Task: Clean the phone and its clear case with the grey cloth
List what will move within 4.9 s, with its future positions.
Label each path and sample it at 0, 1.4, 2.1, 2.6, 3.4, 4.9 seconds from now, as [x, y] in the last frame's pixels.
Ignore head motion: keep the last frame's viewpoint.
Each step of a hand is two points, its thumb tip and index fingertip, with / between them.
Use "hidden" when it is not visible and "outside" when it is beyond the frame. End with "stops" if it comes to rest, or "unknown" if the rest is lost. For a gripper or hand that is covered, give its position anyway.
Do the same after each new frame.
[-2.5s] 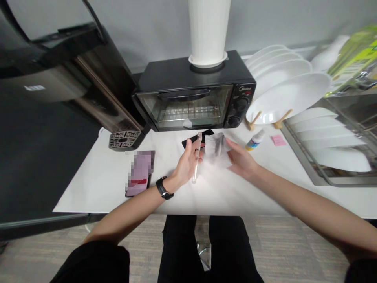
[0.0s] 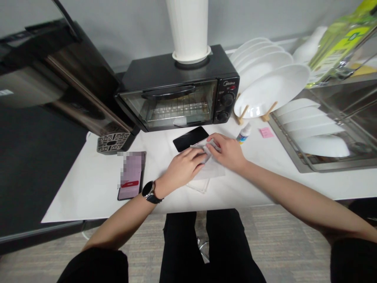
grey cleaning cloth: [209, 160] [207, 177] [207, 164] [208, 167] [204, 184] [201, 184]
clear phone case: [200, 179] [209, 175] [202, 176] [202, 177] [212, 169] [209, 168]
left hand: [204, 164]/[208, 157] [203, 192]/[188, 165] [204, 189]/[186, 164] [203, 189]/[187, 164] [196, 193]/[187, 165] [199, 192]/[188, 166]
right hand: [207, 145]/[207, 142] [208, 196]/[207, 173] [205, 178]/[210, 156] [205, 180]/[212, 157] [199, 208]/[196, 182] [194, 207]/[192, 180]

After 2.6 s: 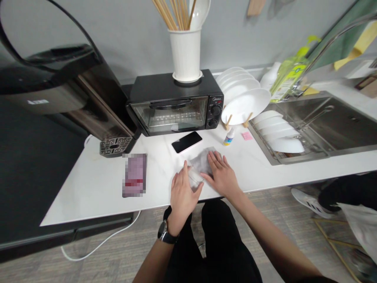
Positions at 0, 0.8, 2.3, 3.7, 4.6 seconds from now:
grey cleaning cloth: [203, 164] [201, 178] [198, 177] [199, 171] [201, 165]
clear phone case: [199, 172] [206, 166] [204, 165] [205, 164] [202, 167]
right hand: [201, 175]/[207, 156] [197, 197]/[194, 176] [193, 196]/[190, 174] [195, 189]/[192, 168] [196, 180]/[197, 160]

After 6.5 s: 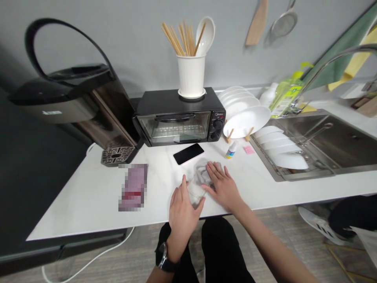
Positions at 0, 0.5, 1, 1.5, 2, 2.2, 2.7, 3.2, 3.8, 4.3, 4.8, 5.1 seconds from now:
grey cleaning cloth: [204, 173] [204, 176] [206, 174] [206, 175] [207, 174] [194, 188] [195, 185] [198, 181] [198, 189] [197, 195] [195, 189] [207, 184]
clear phone case: [197, 186] [196, 189] [197, 186] [197, 189] [198, 187] [204, 176] [205, 175] [205, 176] [204, 176] [206, 178] [207, 177] [202, 189]
left hand: [200, 197]/[184, 176] [201, 198]/[185, 176] [201, 198]/[185, 176] [201, 198]/[185, 176] [201, 198]/[185, 176] [194, 201]/[185, 177] [192, 200]/[187, 176] [196, 200]/[186, 176] [196, 200]/[186, 177] [196, 204]/[186, 177] [196, 200]/[183, 177] [193, 196]/[188, 179]
right hand: [201, 187]/[205, 168] [202, 189]/[206, 170] [204, 186]/[208, 167] [204, 190]/[207, 171] [205, 189]/[208, 170] [190, 208]/[192, 183] [192, 201]/[191, 181] [191, 204]/[195, 178] [198, 203]/[192, 187] [194, 218]/[191, 191] [198, 200]/[192, 187] [226, 185]/[219, 197]

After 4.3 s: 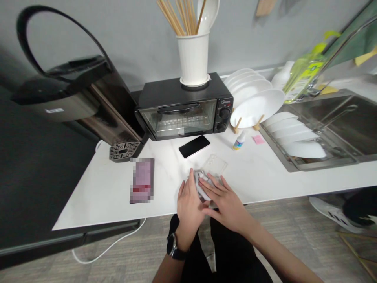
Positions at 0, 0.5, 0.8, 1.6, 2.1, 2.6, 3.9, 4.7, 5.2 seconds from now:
grey cleaning cloth: [204, 186] [202, 181] [214, 176] [205, 142] [212, 134] [212, 136] [200, 158] [195, 170] [205, 161]
clear phone case: [213, 169] [213, 169] [209, 181] [200, 172] stops
lilac phone with black screen: [194, 146] [194, 146] [194, 146] [192, 149] [192, 144] [194, 167] [193, 168] [203, 161] [197, 166]
left hand: [204, 195]/[192, 169] [203, 191]/[189, 169] [200, 188]/[194, 171] [196, 155]/[193, 143] [186, 150]/[191, 148] [189, 160]/[191, 161] [202, 182]/[187, 152] [192, 178]/[189, 149] [198, 178]/[190, 150]
right hand: [202, 208]/[198, 183] [205, 191]/[198, 178] [234, 176]/[226, 188] [214, 134]/[210, 144] [220, 136]/[211, 137] [218, 141]/[209, 138] [200, 178]/[200, 162] [197, 195]/[193, 171] [200, 176]/[207, 161]

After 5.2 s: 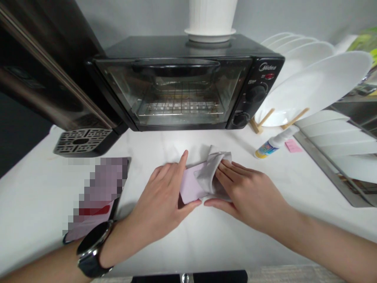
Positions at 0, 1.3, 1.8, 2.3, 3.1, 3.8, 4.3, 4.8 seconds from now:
grey cleaning cloth: [214, 173] [208, 174] [192, 202] [210, 172] [208, 172] [212, 170] [204, 194] [195, 193]
lilac phone with black screen: [199, 181] [196, 183] [214, 180] [196, 184] [198, 186] [197, 183] [202, 178] [210, 178]
left hand: [199, 201]/[190, 152] [195, 200]/[191, 153] [184, 205]/[194, 158] [200, 203]/[192, 154] [199, 203]/[191, 156] [200, 203]/[190, 154] [192, 201]/[190, 155] [192, 202]/[193, 157]
right hand: [204, 202]/[215, 171] [205, 199]/[214, 186] [196, 256]/[188, 215] [202, 200]/[212, 164] [200, 212]/[206, 167] [203, 200]/[213, 161] [204, 208]/[205, 192] [195, 246]/[185, 194]

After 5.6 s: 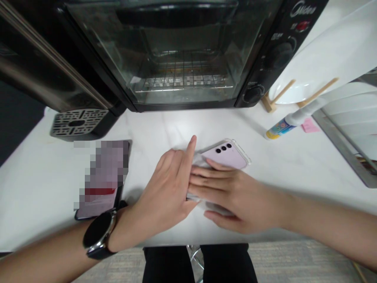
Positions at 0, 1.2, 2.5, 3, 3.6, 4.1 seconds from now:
grey cleaning cloth: [200, 179] [213, 152] [217, 152] [205, 174] [200, 173] [212, 157]
lilac phone with black screen: [218, 161] [199, 165] [199, 164] [212, 155] [214, 156] [199, 168]
left hand: [199, 186]/[197, 137] [205, 184]/[187, 131] [205, 184]/[190, 131] [191, 180]/[193, 133] [188, 183]/[194, 134] [205, 185]/[196, 133]
right hand: [206, 208]/[186, 182] [212, 171]/[219, 141] [213, 170]/[221, 143] [209, 203]/[200, 185] [206, 229]/[187, 192] [207, 183]/[213, 144]

